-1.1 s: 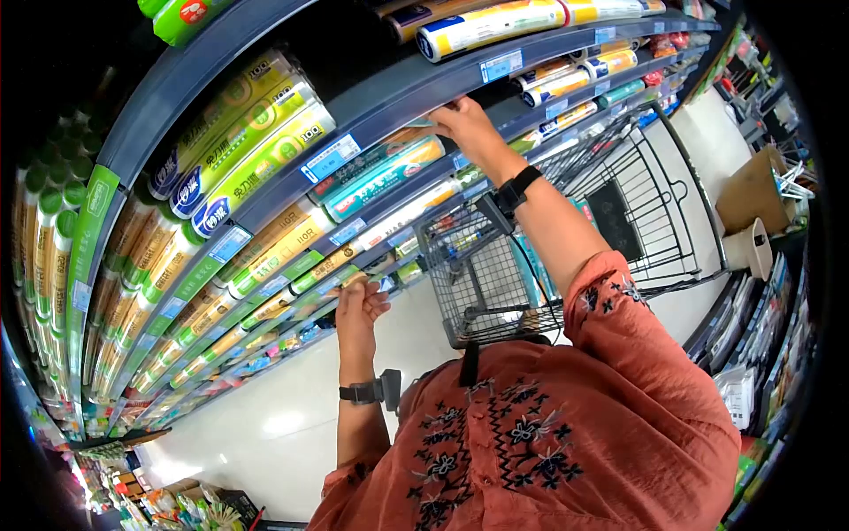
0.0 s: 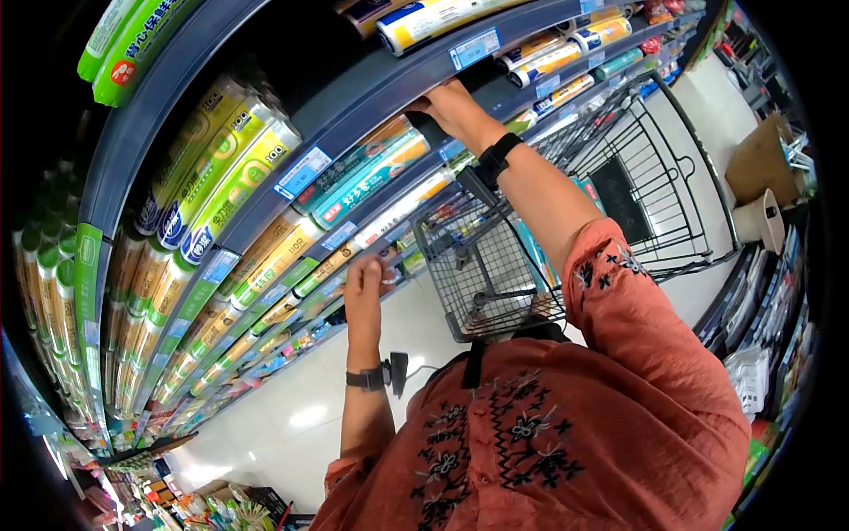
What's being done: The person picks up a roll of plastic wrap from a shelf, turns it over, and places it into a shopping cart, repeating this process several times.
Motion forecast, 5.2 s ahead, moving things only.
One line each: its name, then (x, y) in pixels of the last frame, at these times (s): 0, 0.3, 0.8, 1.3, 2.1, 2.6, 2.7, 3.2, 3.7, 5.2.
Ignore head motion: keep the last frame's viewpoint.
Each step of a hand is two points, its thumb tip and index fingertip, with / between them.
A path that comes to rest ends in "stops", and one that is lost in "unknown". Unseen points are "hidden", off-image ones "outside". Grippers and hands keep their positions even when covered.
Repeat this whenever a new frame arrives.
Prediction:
teal and orange plastic wrap roll: hidden hidden hidden hidden hidden hidden hidden (590, 213) (590, 213) (583, 233)
left hand: (373, 263)/(379, 257) (374, 309)/(379, 304) (376, 321)/(381, 317) unknown
right hand: (408, 76)/(401, 75) (390, 66)/(389, 67) (399, 70)/(398, 70) (402, 68)/(400, 68) (400, 60)/(398, 60) (402, 60)/(400, 59) (404, 60)/(401, 58) (521, 151)/(507, 152) (595, 166)/(594, 166) (572, 207)/(573, 202)

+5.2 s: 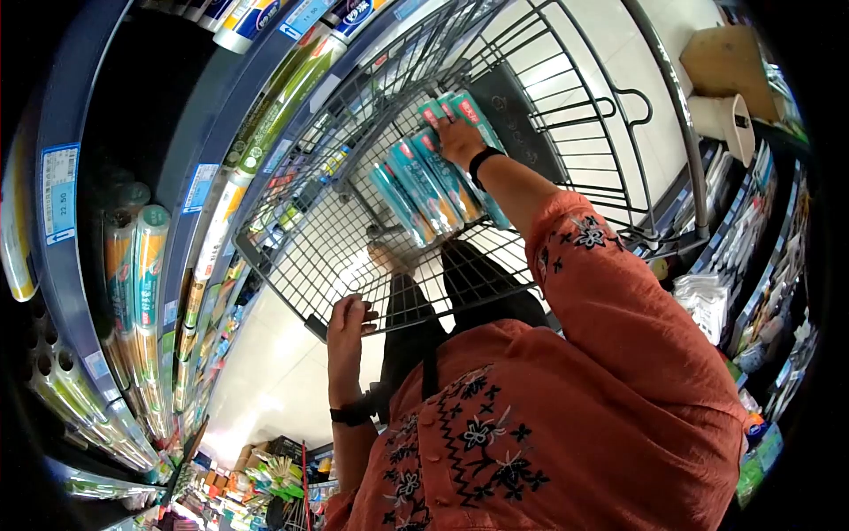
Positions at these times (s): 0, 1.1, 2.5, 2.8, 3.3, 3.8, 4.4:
teal and orange plastic wrap roll: (466, 165) (266, 334) (204, 413) (221, 362) (237, 368) (246, 352) (242, 342)
left hand: (356, 303)/(361, 296) (220, 398)/(217, 350) (179, 443)/(162, 402) (236, 425)/(218, 382) (204, 413)/(199, 378) (199, 400)/(202, 373) (192, 386)/(198, 362)
right hand: (442, 137)/(444, 126) (326, 278)/(333, 234) (214, 441)/(197, 411) (222, 431)/(209, 399) (243, 393)/(230, 366) (286, 332)/(282, 299) (286, 340)/(291, 312)

